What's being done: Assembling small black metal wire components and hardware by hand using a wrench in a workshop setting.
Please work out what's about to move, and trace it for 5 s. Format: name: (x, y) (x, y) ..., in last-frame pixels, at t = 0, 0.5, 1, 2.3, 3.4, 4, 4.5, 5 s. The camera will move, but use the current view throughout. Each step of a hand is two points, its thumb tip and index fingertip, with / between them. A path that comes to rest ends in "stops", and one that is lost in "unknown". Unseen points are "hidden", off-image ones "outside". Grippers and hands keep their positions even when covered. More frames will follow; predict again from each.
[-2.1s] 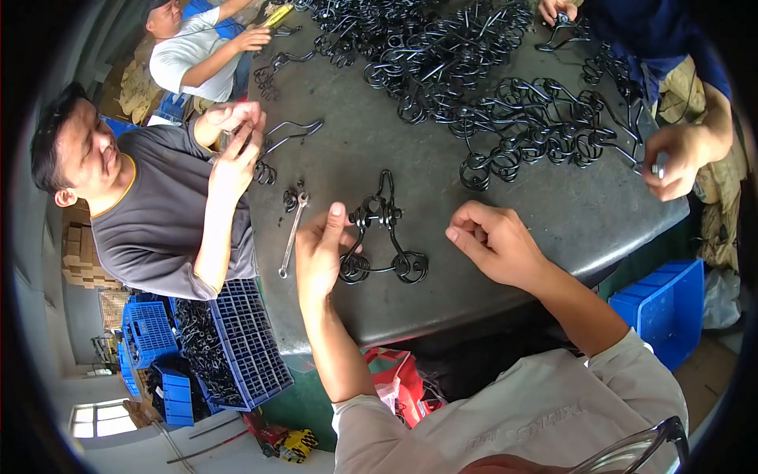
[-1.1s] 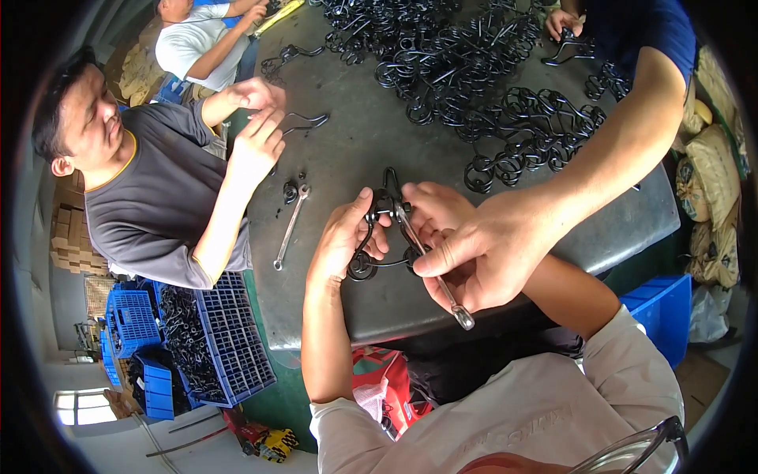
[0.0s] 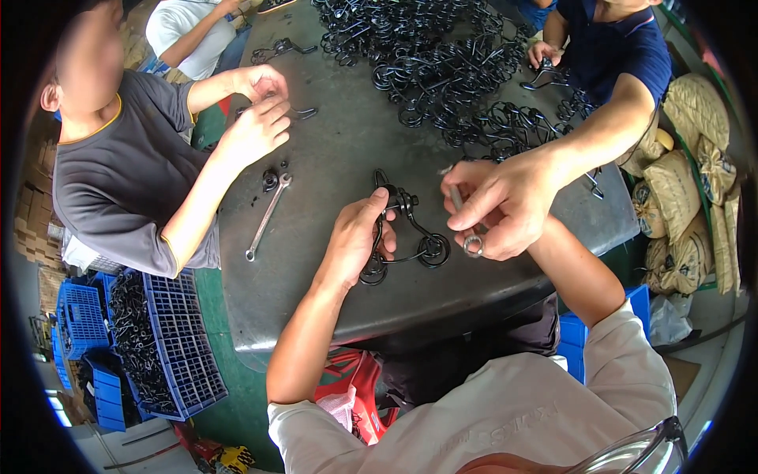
black wire spring frame with clamp: (400, 225) (401, 232) (402, 251) (371, 207) (386, 212) (352, 228) (346, 219) (308, 215)
silver combination wrench: (459, 209) (465, 195) (444, 205) (463, 177) (412, 183) (503, 226) (497, 219) (495, 216)
left hand: (380, 185)/(392, 215) (365, 185)/(392, 219) (362, 196)/(404, 229) (327, 177)/(356, 200) (353, 183)/(372, 205) (335, 195)/(314, 199) (381, 254)/(317, 215) (310, 261)/(285, 205)
right hand: (442, 200)/(457, 211) (472, 202)/(452, 179) (434, 219)/(408, 196) (451, 184)/(455, 181) (405, 197)/(407, 190) (501, 231)/(496, 216) (494, 226)/(488, 217) (494, 224)/(491, 213)

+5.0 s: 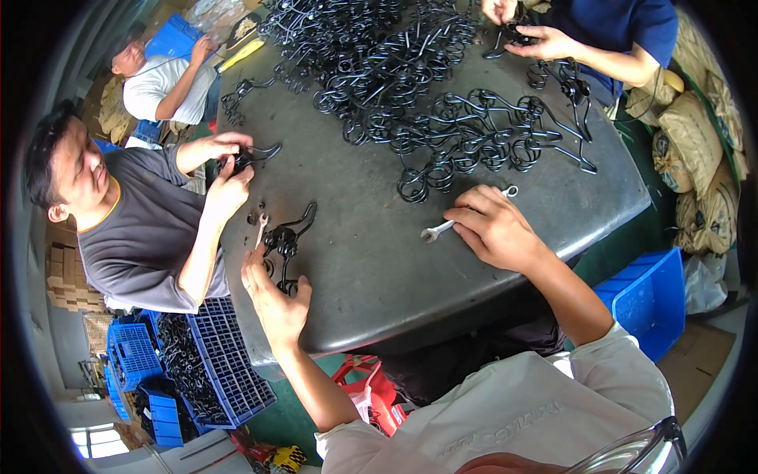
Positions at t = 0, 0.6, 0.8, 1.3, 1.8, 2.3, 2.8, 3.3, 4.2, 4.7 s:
black wire spring frame with clamp: (284, 249) (273, 288) (271, 282) (273, 279) (276, 275) (283, 274) (273, 301) stops
silver combination wrench: (469, 214) (462, 221) (462, 220) (464, 225) (625, 167) (620, 155) (607, 152) (612, 156) hidden hidden
black wire spring frame: hidden (549, 144) (549, 144) (549, 144) (549, 144) (549, 144) (549, 144) (549, 144) (546, 139) (599, 173)
left hand: (295, 286)/(262, 246) (292, 293)/(250, 298) (290, 280)/(249, 293) (285, 283)/(254, 290) (289, 279)/(256, 289) (311, 283)/(271, 285) (301, 315)/(265, 316) (321, 273)/(270, 273) (494, 171)/(495, 156) (509, 137)/(502, 132)
right hand: (461, 227)/(454, 217) (457, 239)/(443, 228) (459, 238)/(447, 230) (456, 241)/(451, 231) (627, 175)/(625, 154) (621, 155)/(622, 144) (612, 154)/(610, 147) (602, 145)/(606, 136) (568, 165)/(559, 123) (616, 200)/(605, 149)

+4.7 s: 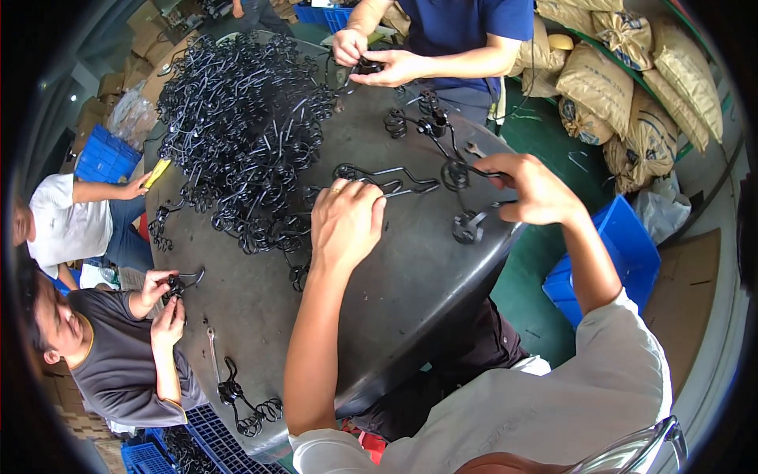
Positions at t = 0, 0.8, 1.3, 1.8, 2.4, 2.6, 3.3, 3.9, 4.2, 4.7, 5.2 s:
black wire spring frame: (480, 196) (307, 312) (253, 286) (252, 291) (259, 277) (256, 275) (239, 280) (242, 279) (267, 273) (367, 278) (370, 289)
black metal clamp with bolt: hidden hidden hidden hidden hidden hidden hidden (209, 171) (207, 164) (266, 188) (301, 198)
left hand: (382, 200)/(374, 197) (297, 324)/(305, 312) (242, 320)/(249, 314) (250, 327)/(257, 316) (264, 314)/(287, 306) (255, 310)/(275, 314) (247, 310)/(265, 315) (252, 306)/(270, 311) (269, 305)/(288, 309) (357, 303)/(364, 308) (367, 317)/(362, 320)
right hand: (507, 212)/(482, 167) (336, 291)/(269, 300) (311, 253)/(295, 253) (320, 323)/(291, 302) (325, 272)/(305, 265) (294, 218)/(292, 219) (234, 185)/(228, 191) (220, 174)/(200, 170) (226, 165)/(201, 157) (293, 198)/(264, 170) (316, 223)/(304, 189)

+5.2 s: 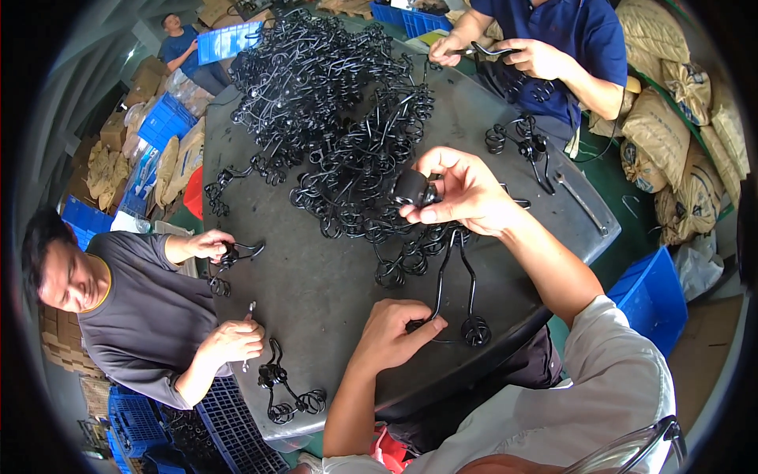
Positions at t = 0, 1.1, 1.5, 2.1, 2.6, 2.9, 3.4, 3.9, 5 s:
black wire spring frame: (454, 294) (438, 324) stops
black metal clamp with bolt: (413, 190) (413, 208) (410, 215) (379, 251) (395, 220) (391, 238) (382, 257) (378, 266) (373, 278)
left hand: (442, 321)/(433, 324) (353, 347)/(340, 338) (281, 385)/(265, 358) (269, 389)/(260, 367) (253, 385)/(231, 367) (345, 309)/(351, 283) (349, 237)/(390, 254) (400, 279)/(374, 263) (391, 293)/(369, 279)
right hand: (425, 218)/(418, 180) (419, 238)/(419, 196) (413, 252)/(411, 205) (401, 286)/(393, 243) (390, 260)/(418, 216) (391, 274)/(413, 224) (402, 256)/(391, 224) (398, 281)/(380, 239) (396, 259)/(408, 266)

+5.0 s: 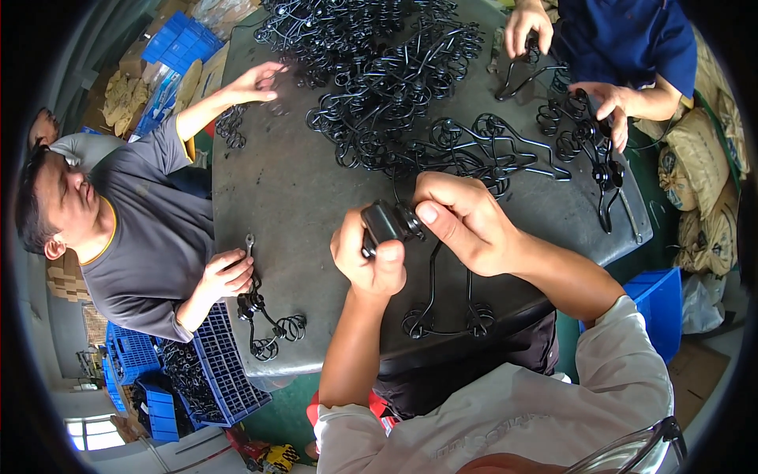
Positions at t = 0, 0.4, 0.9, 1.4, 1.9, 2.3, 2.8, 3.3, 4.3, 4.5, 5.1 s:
black metal clamp with bolt: (387, 223) (390, 220) (385, 213) (387, 208) (388, 205) (390, 200) (390, 193) (387, 191) (393, 192) stops
left hand: (406, 246)/(383, 221) (402, 239)/(386, 219) (388, 233)/(382, 219) (380, 226)/(384, 215) (377, 217)/(387, 216) (384, 206)/(392, 211) (366, 201)/(396, 208) (346, 195)/(401, 198) (352, 189)/(406, 204) stops
right hand: (419, 206)/(430, 216) (417, 206)/(424, 203) (419, 208)/(415, 201) (416, 195)/(417, 191) (420, 195)/(410, 184) (414, 191)/(393, 182) (410, 201)/(390, 166) (415, 189)/(411, 174) (423, 179)/(415, 163) (418, 190)/(415, 169) (416, 184)/(412, 171)

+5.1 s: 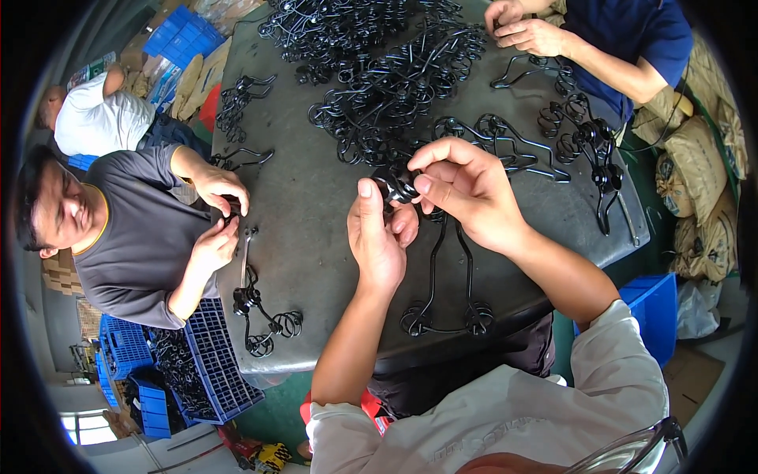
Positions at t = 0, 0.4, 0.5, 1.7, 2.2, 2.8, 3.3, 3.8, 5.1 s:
black metal clamp with bolt: (394, 186) (427, 203) (447, 210) (514, 214) (507, 211) (477, 214) (428, 256) (420, 247) (436, 240)
round black clamp washers: hidden hidden hidden (529, 223) (528, 221) (550, 228) stops
small black nut: hidden (449, 201) (469, 209) (531, 228) hidden hidden hidden (538, 256) (538, 256)
left hand: (355, 180)/(409, 198) (387, 179)/(416, 223) (418, 186)/(438, 229) (527, 228)/(514, 228) (518, 227)/(510, 224) (490, 230)/(478, 214) (428, 269)/(442, 231) (406, 264)/(428, 232) (418, 253)/(413, 227)
right hand: (419, 183)/(415, 169) (457, 208)/(446, 191) (478, 220)/(470, 202) (536, 232)/(539, 214) (521, 235)/(518, 204) (529, 247)/(535, 193) (444, 275)/(421, 241) (433, 261)/(413, 224) (430, 261)/(425, 224)

